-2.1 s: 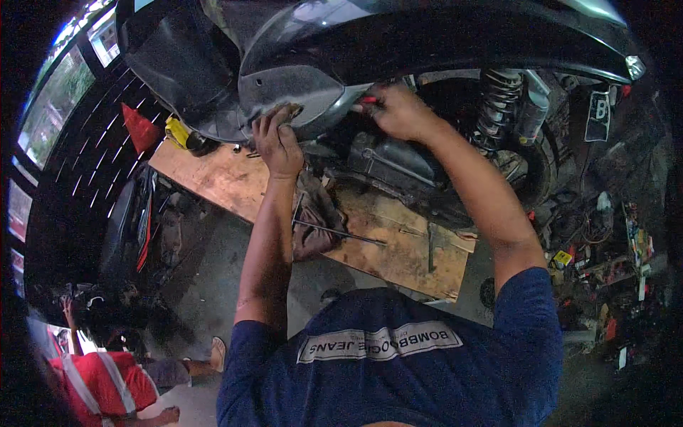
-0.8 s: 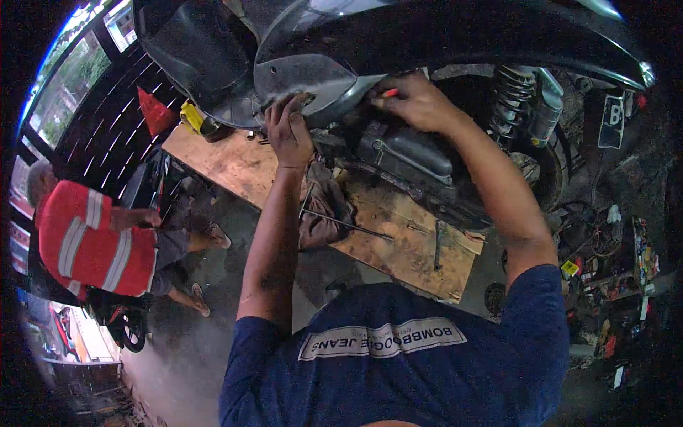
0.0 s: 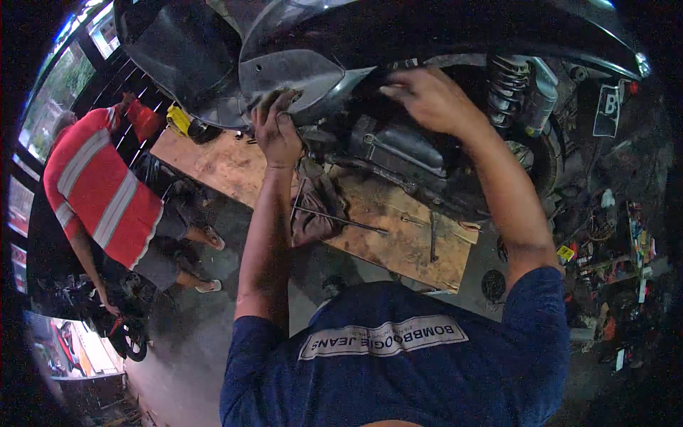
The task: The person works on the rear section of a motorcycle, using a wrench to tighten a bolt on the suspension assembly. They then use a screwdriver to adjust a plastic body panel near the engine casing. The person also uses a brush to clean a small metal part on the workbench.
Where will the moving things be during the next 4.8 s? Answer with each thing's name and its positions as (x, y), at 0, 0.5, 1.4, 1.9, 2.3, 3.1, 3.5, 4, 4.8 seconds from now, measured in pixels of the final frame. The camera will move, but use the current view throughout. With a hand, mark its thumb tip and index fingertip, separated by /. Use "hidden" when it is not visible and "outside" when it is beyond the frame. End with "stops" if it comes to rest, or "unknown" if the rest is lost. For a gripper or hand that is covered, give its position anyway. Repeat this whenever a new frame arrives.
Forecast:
small brush with red-tipped handle: (393, 85) (384, 83) (359, 98) (363, 94) (361, 93) (358, 91) (359, 97) (363, 103) (370, 97)
left hand: (288, 109)/(291, 93) (276, 109)/(286, 94) (281, 118)/(287, 96) (279, 117)/(288, 97) (279, 117)/(285, 96) (283, 122)/(275, 99) (277, 118)/(284, 98) stops
right hand: (393, 95)/(385, 82) (381, 100)/(375, 86) (356, 123)/(358, 111) (354, 138)/(356, 116) (348, 135)/(354, 114) (348, 132)/(356, 110) (353, 131)/(355, 113) (359, 135)/(358, 114) (360, 114)/(366, 106)

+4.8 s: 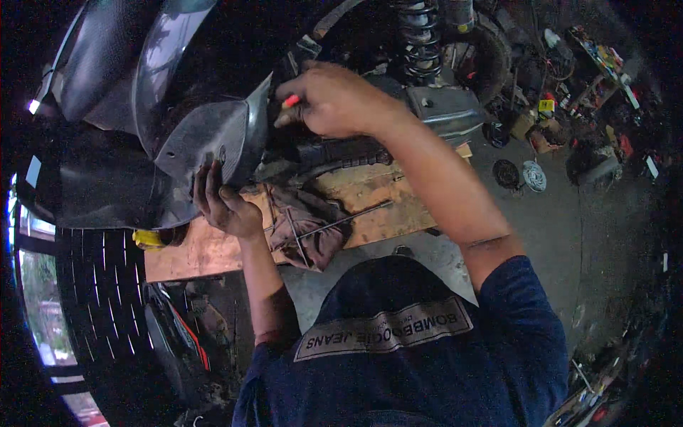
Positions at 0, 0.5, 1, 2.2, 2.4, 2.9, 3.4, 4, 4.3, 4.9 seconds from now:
small brush with red-tipped handle: (286, 102) (276, 109) (278, 100) (303, 100) (299, 99) (313, 86) (298, 105) (299, 90) (298, 89) (292, 89)
left hand: (219, 188)/(214, 162) (218, 188)/(213, 160) (219, 188)/(213, 161) (231, 183)/(220, 158) (231, 183)/(221, 159) (235, 182)/(222, 160) (235, 183)/(222, 161) (228, 187)/(216, 163) stops
right hand: (289, 125)/(288, 113) (305, 128)/(295, 120) (287, 126)/(278, 118) (299, 119)/(297, 100) (305, 121)/(305, 102) (293, 107)/(295, 87) (289, 118)/(290, 97) (296, 105)/(297, 81) (298, 107)/(296, 85) (294, 103)/(301, 90)

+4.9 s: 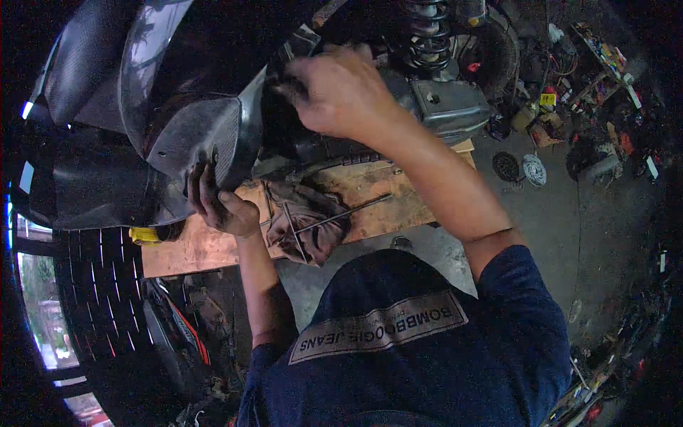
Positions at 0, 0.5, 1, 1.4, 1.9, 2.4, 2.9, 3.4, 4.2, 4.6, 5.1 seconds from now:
small brush with red-tipped handle: (288, 83) (283, 90) (283, 94) (281, 90) (285, 115) (290, 138) (295, 161) (306, 174) (288, 189) (296, 180) (286, 219)
left hand: (222, 190)/(204, 165) (221, 193)/(204, 166) (221, 190)/(206, 164) (221, 189)/(208, 164) (227, 184)/(212, 162) (228, 183)/(213, 161) (234, 181)/(216, 161) (237, 181)/(219, 160) (246, 181)/(225, 161) stops
right hand: (290, 99)/(297, 85) (288, 108)/(297, 97) (293, 108)/(299, 94) (288, 110)/(294, 93) (291, 138)/(294, 120) (283, 184)/(281, 170) (292, 184)/(293, 165) (302, 199)/(308, 183) (292, 201)/(294, 180) (292, 196)/(297, 181) (291, 219)/(298, 205)

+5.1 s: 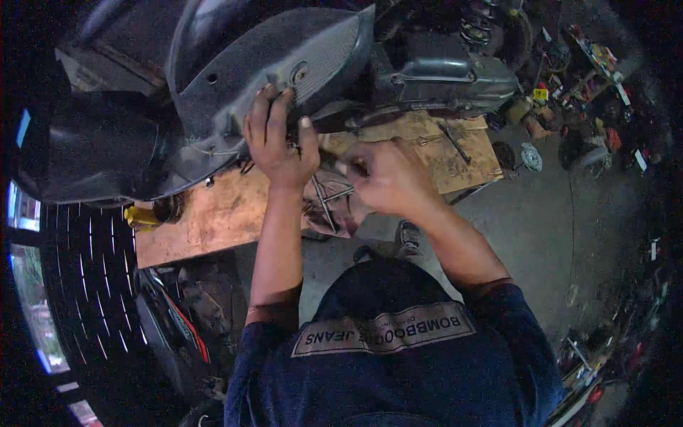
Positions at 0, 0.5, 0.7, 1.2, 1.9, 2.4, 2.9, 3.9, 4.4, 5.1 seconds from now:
small brush with red-tipped handle: (344, 164) (352, 165) (355, 176) (362, 129) (358, 159) (438, 152) (402, 138) (464, 136) (445, 205) (452, 232)
left hand: (304, 119)/(288, 92) (305, 117)/(287, 92) (304, 118)/(287, 93) (303, 117)/(286, 92) (303, 117)/(286, 92) (303, 117)/(284, 92) (299, 119)/(280, 94) (296, 118)/(277, 94) (298, 121)/(280, 95) (331, 202)/(321, 186)
right hand: (352, 163)/(357, 151) (353, 176)/(357, 158) (354, 182)/(358, 167) (362, 154)/(367, 139) (368, 170)/(369, 159) (425, 151)/(432, 144) (420, 161)/(423, 149) (469, 153)/(468, 154) (448, 210)/(448, 214) (451, 231)/(454, 232)

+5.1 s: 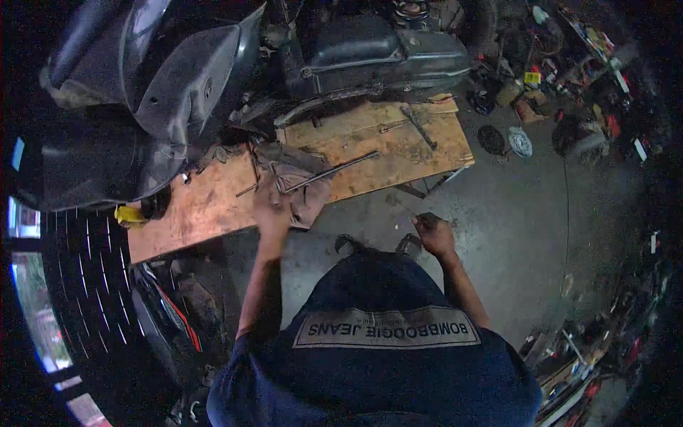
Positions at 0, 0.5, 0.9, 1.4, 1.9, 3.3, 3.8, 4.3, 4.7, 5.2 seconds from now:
small brush with red-tipped handle: (417, 221) (451, 216) (466, 221) (434, 216) (434, 208) (409, 211) (409, 215) (415, 205) (429, 194) hidden
dirty pinkish-brown rag: (297, 184) (297, 184) (297, 184) (297, 184) (297, 184) (297, 184) (297, 184) (292, 169) (332, 154) (479, 139)
T-handle socket wrench: (329, 172) (331, 169) (329, 169) (316, 152) (327, 147) (255, 170) (258, 165) (260, 160) stops
left hand: (285, 194)/(275, 178) (317, 190)/(307, 179) (313, 182)/(305, 172) (305, 185)/(297, 164) (318, 174)/(307, 160) (240, 159)/(240, 160) (266, 157)/(252, 154) (307, 159)/(295, 145) (311, 169)/(296, 151) (468, 176)/(456, 150)
right hand: (415, 220)/(420, 221) (459, 227)/(461, 223) (474, 230)/(475, 230) (444, 225)/(447, 224) (445, 217)/(447, 217) (421, 221)/(423, 222) (420, 224)/(422, 225) (422, 213)/(427, 211) (440, 206)/(440, 204) (455, 185)/(459, 176)

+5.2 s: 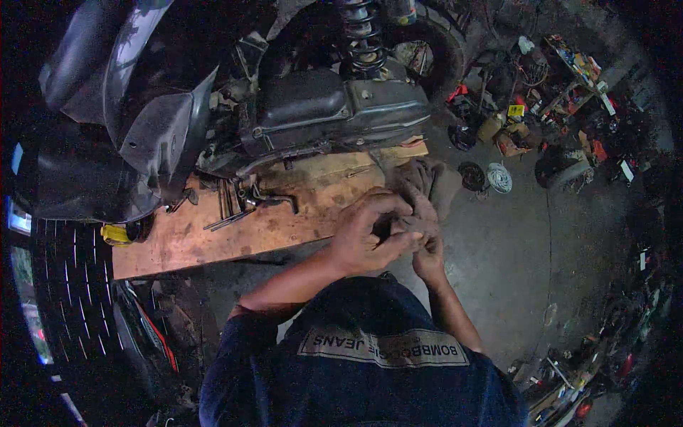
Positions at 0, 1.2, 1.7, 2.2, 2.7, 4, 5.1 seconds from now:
small brush with red-tipped handle: hidden (420, 204) (385, 192) (376, 197) (390, 213) (408, 235) (485, 182)
dirty pinkish-brown rag: (422, 197) (390, 236) (219, 208) (94, 171) (136, 190) hidden hidden
left hand: (410, 234)/(398, 209) (370, 266)/(366, 241) (183, 229)/(178, 219) (127, 176)/(122, 170) (152, 203)/(146, 191) (396, 247)/(386, 222) (378, 188)/(366, 183)
right hand: (415, 233)/(420, 223) (391, 220)/(395, 204) (372, 223)/(376, 218) (357, 223)/(363, 223) (377, 235)/(384, 240) (422, 245)/(423, 239) (491, 179)/(488, 178)

